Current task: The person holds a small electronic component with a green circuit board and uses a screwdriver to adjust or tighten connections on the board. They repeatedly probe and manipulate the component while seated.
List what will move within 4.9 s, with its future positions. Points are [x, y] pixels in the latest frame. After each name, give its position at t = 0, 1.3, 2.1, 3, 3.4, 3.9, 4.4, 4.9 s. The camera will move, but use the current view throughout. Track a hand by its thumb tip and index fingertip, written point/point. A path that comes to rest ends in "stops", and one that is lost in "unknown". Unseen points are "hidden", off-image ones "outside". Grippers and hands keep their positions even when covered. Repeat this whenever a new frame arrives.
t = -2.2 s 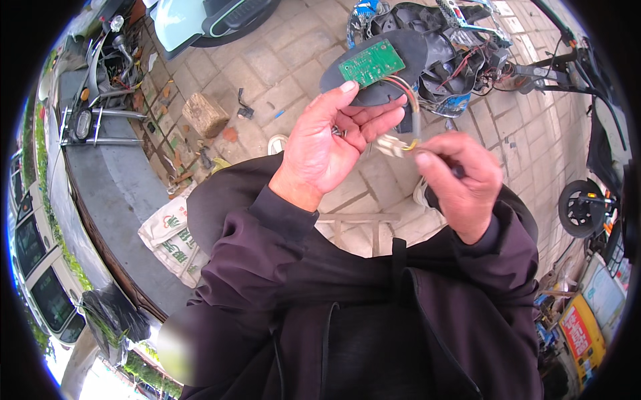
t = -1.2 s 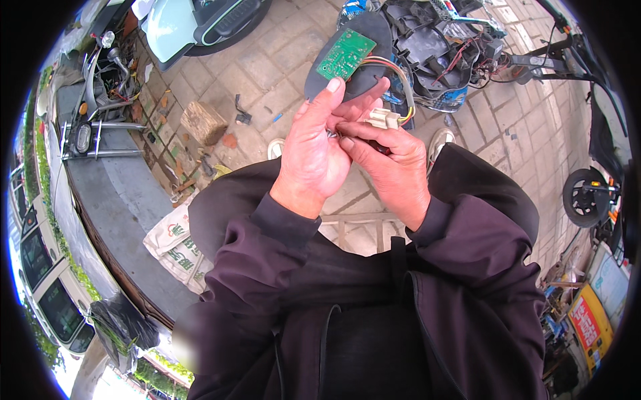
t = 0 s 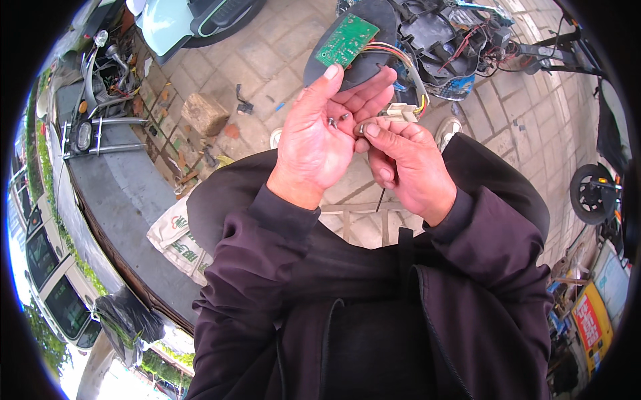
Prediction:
dark oval panel with green circuit board and wires: [349, 44] [359, 52] [362, 52] [357, 56] [357, 56] [322, 40] [296, 33] [297, 34]
red-handled screwdriver: [383, 192] [386, 190] [384, 195] [384, 194] [376, 198] [385, 184] [396, 158] [396, 150]
left hand: [323, 66]/[368, 63] [352, 73]/[374, 77] [360, 75]/[379, 80] [352, 79]/[366, 84] [349, 77]/[367, 79] [305, 62]/[335, 56] [282, 52]/[330, 52] [281, 52]/[329, 52]
right hand: [373, 126]/[359, 132] [359, 148]/[360, 150] [366, 143]/[365, 150] [351, 148]/[359, 152] [347, 148]/[360, 153] [395, 152]/[381, 141] [386, 170]/[395, 151] [385, 161]/[392, 143]

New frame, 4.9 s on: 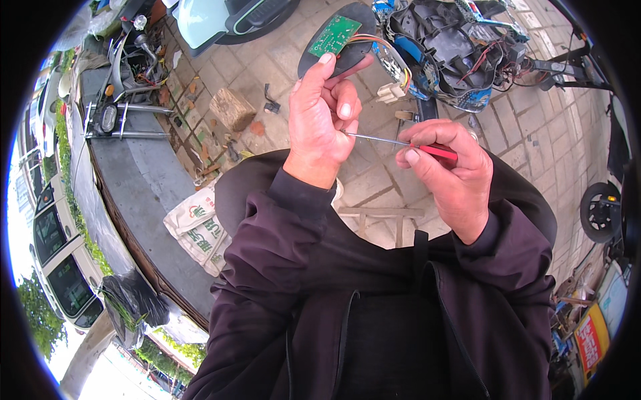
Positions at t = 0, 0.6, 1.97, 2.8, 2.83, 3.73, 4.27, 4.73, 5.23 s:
dark oval panel with green circuit board and wires: [335, 39] [338, 39] [336, 38] [417, 94] [417, 94] [418, 99] [410, 99] stops
red-handled screwdriver: [419, 147] [419, 145] [429, 146] [488, 111] [488, 111] [481, 114] [472, 107] [469, 101] [466, 99]
left hand: [322, 53]/[363, 58] [325, 54]/[364, 60] [329, 58]/[355, 56] [418, 114]/[418, 112] [417, 114]/[418, 113] [420, 122]/[421, 116] [414, 119]/[412, 122] [411, 119]/[408, 126] [408, 117]/[409, 123]
right hand: [408, 156]/[415, 141] [413, 151]/[415, 134] [431, 151]/[432, 140] [484, 115]/[488, 108] [484, 115]/[488, 108] [476, 118]/[480, 109] [469, 106]/[475, 98] [469, 103]/[477, 102] [469, 96]/[476, 107]

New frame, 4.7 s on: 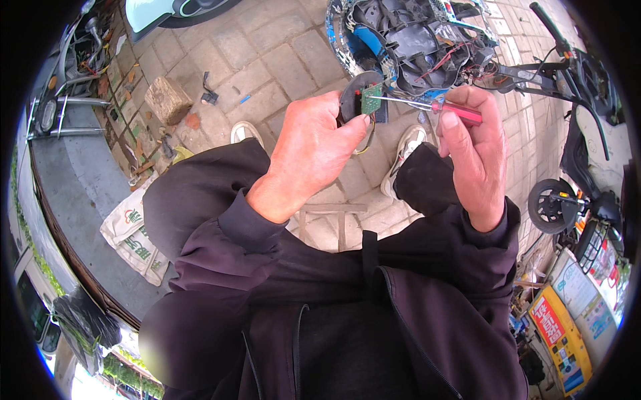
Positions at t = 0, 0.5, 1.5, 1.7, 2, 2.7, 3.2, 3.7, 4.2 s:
dark oval panel with green circuit board and wires: [366, 98] [365, 96] [366, 101] [370, 100] [372, 101] [366, 103] [362, 92] [387, 101] [393, 97]
red-handled screwdriver: [439, 106] [436, 103] [432, 111] [436, 110] [438, 114] [428, 118] [485, 98] [476, 111] [457, 106]
left hand: [366, 119]/[361, 126] [364, 117]/[363, 123] [364, 120]/[366, 121] [367, 120]/[369, 119] [365, 123]/[362, 127] [361, 122]/[358, 127] [358, 111]/[360, 110] [367, 120]/[370, 111] [349, 82]/[381, 109]
right hand: [440, 109]/[446, 108] [441, 102]/[445, 112] [435, 116]/[444, 112] [435, 113]/[443, 108] [434, 117]/[446, 119] [430, 111]/[442, 136] [486, 99]/[486, 99] [454, 101]/[445, 85] [434, 109]/[430, 103]

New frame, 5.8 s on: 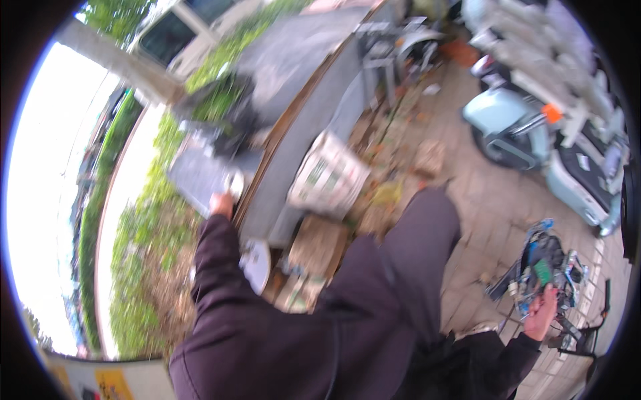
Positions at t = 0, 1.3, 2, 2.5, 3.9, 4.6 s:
dark oval panel with green circuit board and wires: [543, 270] [555, 282] [561, 288] [557, 287] [537, 282] [537, 282]
red-handled screwdriver: hidden hidden [567, 312] [567, 309] [557, 297] [558, 296]
clear oval plastic cover with yellowish window: [234, 185] [543, 230] [541, 247] [541, 254] [532, 267] [531, 270]
left hand: [228, 196]/[227, 201] [535, 233]/[531, 235] [535, 246]/[531, 244] [537, 246]/[534, 245] [539, 254]/[535, 257] [537, 255]/[533, 259]
right hand: [550, 286]/[547, 291] [561, 300]/[560, 304] [565, 307]/[564, 305] [565, 305]/[565, 302] [552, 292]/[549, 296] [552, 291]/[551, 295]

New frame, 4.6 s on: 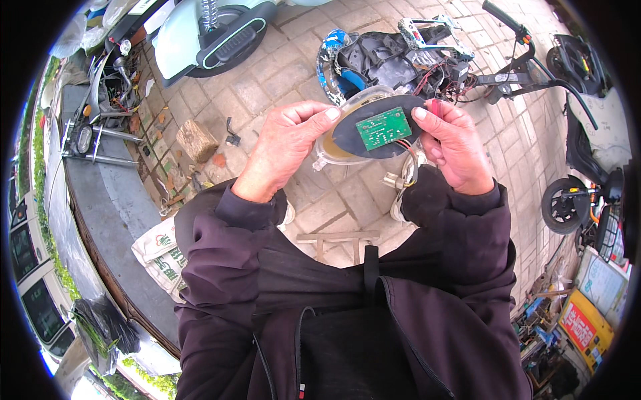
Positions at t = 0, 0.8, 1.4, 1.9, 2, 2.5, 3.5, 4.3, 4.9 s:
dark oval panel with green circuit board and wires: [382, 128] [417, 109] [433, 92] [394, 88] [387, 90] [374, 93] [422, 85] [383, 137] [379, 136]
red-handled screwdriver: [436, 106] [469, 100] [485, 97] [450, 101] [443, 101] [430, 106] [477, 96] [430, 108] [425, 110]
clear oval plastic cover with yellowish window: [355, 128] [353, 117] [344, 103] [349, 100] [349, 102] [346, 100] [351, 100] [367, 128] [374, 137]
left hand: [336, 109]/[343, 112] [328, 106]/[334, 104] [319, 113]/[325, 113] [346, 125]/[343, 118] [347, 126]/[344, 118] [350, 127]/[347, 116] [349, 126]/[343, 118] [346, 129]/[350, 122] [355, 135]/[358, 127]
right hand: [418, 110]/[424, 115] [457, 98]/[457, 101] [472, 92]/[469, 94] [434, 98]/[434, 103] [427, 100]/[427, 104] [410, 106]/[415, 109] [460, 89]/[460, 93] [408, 110]/[405, 112] [399, 112]/[403, 104]

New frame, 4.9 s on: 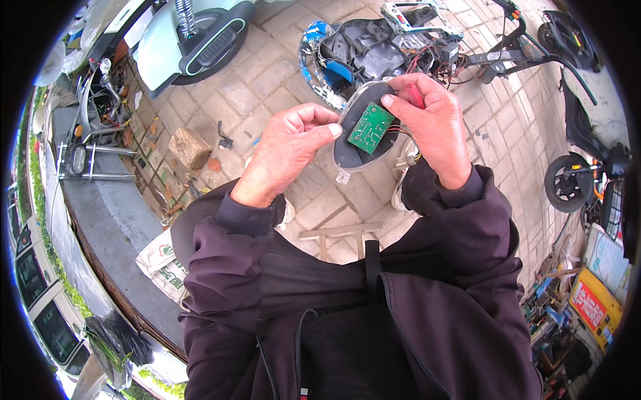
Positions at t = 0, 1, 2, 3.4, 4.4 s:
dark oval panel with green circuit board and wires: [368, 127] [364, 137] [340, 127] [350, 109] [344, 101]
red-handled screwdriver: [415, 95] [413, 100] [394, 131] [407, 118] [387, 130]
clear oval plastic cover with yellowish window: [363, 128] [363, 138] [339, 130] [349, 111] [343, 104]
left hand: [341, 128]/[345, 119] [342, 122]/[345, 129] [318, 109]/[319, 126] [345, 146]/[347, 145] [340, 139]/[346, 139]
right hand: [387, 100]/[390, 90] [380, 105]/[380, 108] [366, 130]/[365, 140] [379, 115]/[378, 124] [360, 140]/[362, 128]

